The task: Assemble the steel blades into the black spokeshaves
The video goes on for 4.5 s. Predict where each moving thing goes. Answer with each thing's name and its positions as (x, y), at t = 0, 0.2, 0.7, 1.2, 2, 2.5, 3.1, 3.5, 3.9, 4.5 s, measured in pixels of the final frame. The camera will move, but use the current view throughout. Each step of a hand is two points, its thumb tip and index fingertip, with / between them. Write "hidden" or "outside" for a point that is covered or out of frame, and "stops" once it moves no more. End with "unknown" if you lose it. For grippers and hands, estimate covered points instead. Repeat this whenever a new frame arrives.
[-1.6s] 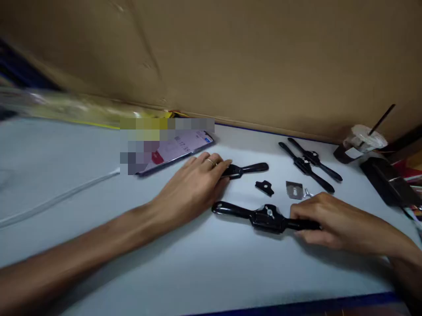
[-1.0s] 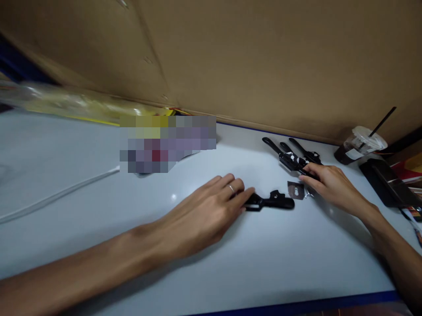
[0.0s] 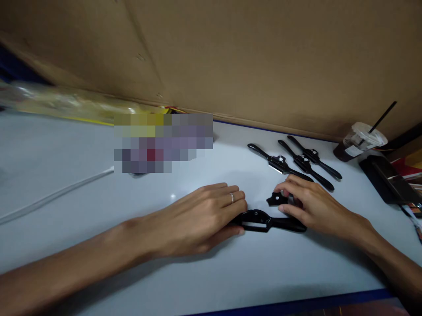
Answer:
black spokeshave: (256, 221) (263, 226) stops
black cap plate: (277, 199) (276, 206) (276, 198) (261, 223) (265, 223) stops
slotted steel blade: (294, 188) (294, 188) (294, 188) (294, 188) (290, 187) (289, 190) (281, 193) (271, 204) (267, 212) hidden
left hand: (242, 224)/(242, 221) (249, 229)/(250, 223) (251, 231)/(250, 223) (246, 223)/(245, 224) (245, 223)/(244, 224) (246, 223)/(246, 224) (244, 223)/(247, 221) (245, 225)/(244, 223) (245, 222)/(248, 220) (241, 221)/(248, 219)
right hand: (281, 205)/(276, 199) (281, 209)/(279, 203) (279, 197)/(283, 197) (270, 218)/(275, 230) (295, 193)/(295, 200) (298, 194)/(281, 186) (288, 188)/(292, 198) (279, 198)/(281, 208) (275, 205)/(278, 218) (294, 183)/(285, 190)

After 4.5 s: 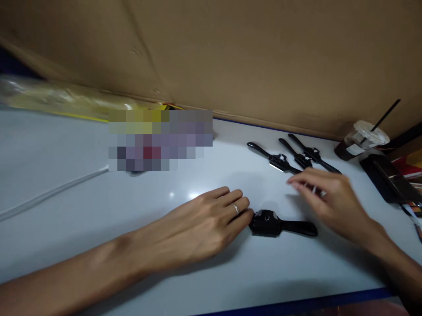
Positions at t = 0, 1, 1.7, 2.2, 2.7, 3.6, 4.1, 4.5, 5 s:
silver thumb screw: hidden (276, 207) (267, 214) stops
right hand: (295, 182)/(286, 189) (280, 198)/(270, 207) (271, 207)/(260, 218) (271, 208)/(260, 217) (273, 211)/(255, 203) (271, 218)/(265, 227) (274, 210)/(273, 224) (276, 204)/(296, 234) (284, 188)/(295, 216)

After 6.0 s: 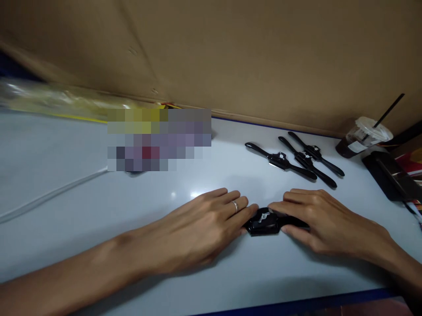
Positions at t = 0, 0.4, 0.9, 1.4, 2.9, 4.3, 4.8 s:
left hand: (240, 225)/(253, 216) (244, 222)/(250, 213) (247, 221)/(250, 212) (247, 220)/(251, 212) (248, 220)/(253, 211) (246, 219)/(252, 211) (242, 212)/(257, 204)
right hand: (285, 225)/(274, 219) (290, 220)/(285, 224) (287, 221)/(271, 208) (286, 223)/(274, 216) (281, 212)/(277, 220) (287, 195)/(283, 200) (271, 216)/(267, 215)

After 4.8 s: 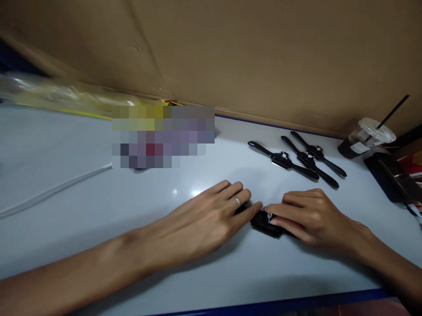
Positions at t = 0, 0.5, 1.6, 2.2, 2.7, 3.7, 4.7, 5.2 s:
black spokeshave: (266, 223) (268, 225) (267, 227) (269, 216) (276, 177) stops
black spokeshave: (315, 152) (315, 152) (315, 152) (315, 152) (317, 153) (274, 184) (262, 211) (261, 222)
silver thumb screw: hidden hidden hidden hidden hidden (280, 177) (265, 203) (268, 214)
left hand: (244, 212)/(259, 205) (242, 213)/(260, 206) (242, 214)/(258, 209) (242, 204)/(260, 196) (242, 214)/(263, 206) (236, 223)/(259, 223) (254, 214)/(257, 196) (264, 235)/(259, 217)
right hand: (273, 217)/(269, 216) (272, 219)/(270, 214) (269, 222)/(278, 229) (270, 209)/(275, 213) (329, 163)/(331, 163) (284, 214)/(270, 209) (281, 199)/(287, 204) (264, 215)/(273, 223)

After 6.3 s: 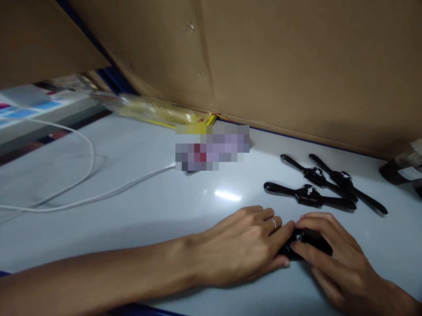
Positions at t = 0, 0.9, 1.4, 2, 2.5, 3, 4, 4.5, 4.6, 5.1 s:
black cap plate: (298, 242) (299, 244) (299, 244) (300, 243) (296, 243) (296, 243) (307, 219) (303, 217) (303, 217) hidden
slotted steel blade: hidden hidden hidden hidden hidden hidden (299, 242) (301, 233) (305, 229) (301, 187)
left hand: (292, 261)/(287, 236) (291, 254)/(293, 229) (286, 256)/(294, 227) (290, 257)/(294, 228) (285, 258)/(292, 229) (287, 257)/(290, 231) (290, 256)/(275, 246) (285, 257)/(274, 250) (284, 256)/(273, 249) (286, 256)/(271, 248)
right hand: (316, 246)/(294, 251) (321, 239)/(296, 243) (323, 235)/(304, 243) (298, 240)/(303, 237) (308, 248)/(298, 257) (300, 248)/(294, 251) (315, 209)/(311, 214) (307, 225)/(316, 238) (313, 217)/(321, 231) (321, 205)/(318, 207)

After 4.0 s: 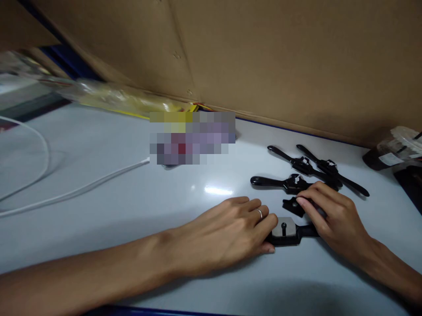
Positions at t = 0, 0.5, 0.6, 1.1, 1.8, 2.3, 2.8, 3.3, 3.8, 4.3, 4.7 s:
black spokeshave: (295, 184) (295, 184) (295, 184) (295, 184) (303, 182) (299, 184) (285, 215) (287, 230) stops
black spokeshave: (284, 233) (284, 236) (284, 234) (284, 235) (279, 213) (274, 193) (273, 185) stops
slotted steel blade: (284, 228) (286, 219) (289, 216) (286, 175) stops
left hand: (277, 243)/(262, 234) (273, 244)/(261, 238) (272, 243)/(261, 237) (273, 243)/(259, 236) (266, 219)/(254, 212) (259, 196)/(249, 190) (269, 200)/(268, 201) (275, 238)/(277, 225) (276, 245)/(277, 230) (270, 237)/(272, 224) (269, 237)/(272, 224)
right hand: (302, 197)/(298, 201) (293, 212)/(301, 224) (299, 204)/(307, 217) (307, 193)/(305, 194) (319, 199)/(320, 199) (314, 205)/(313, 199) (308, 218)/(306, 219) (290, 222)/(298, 235) (293, 223)/(296, 235) (312, 227)/(295, 243) (316, 225)/(295, 237)

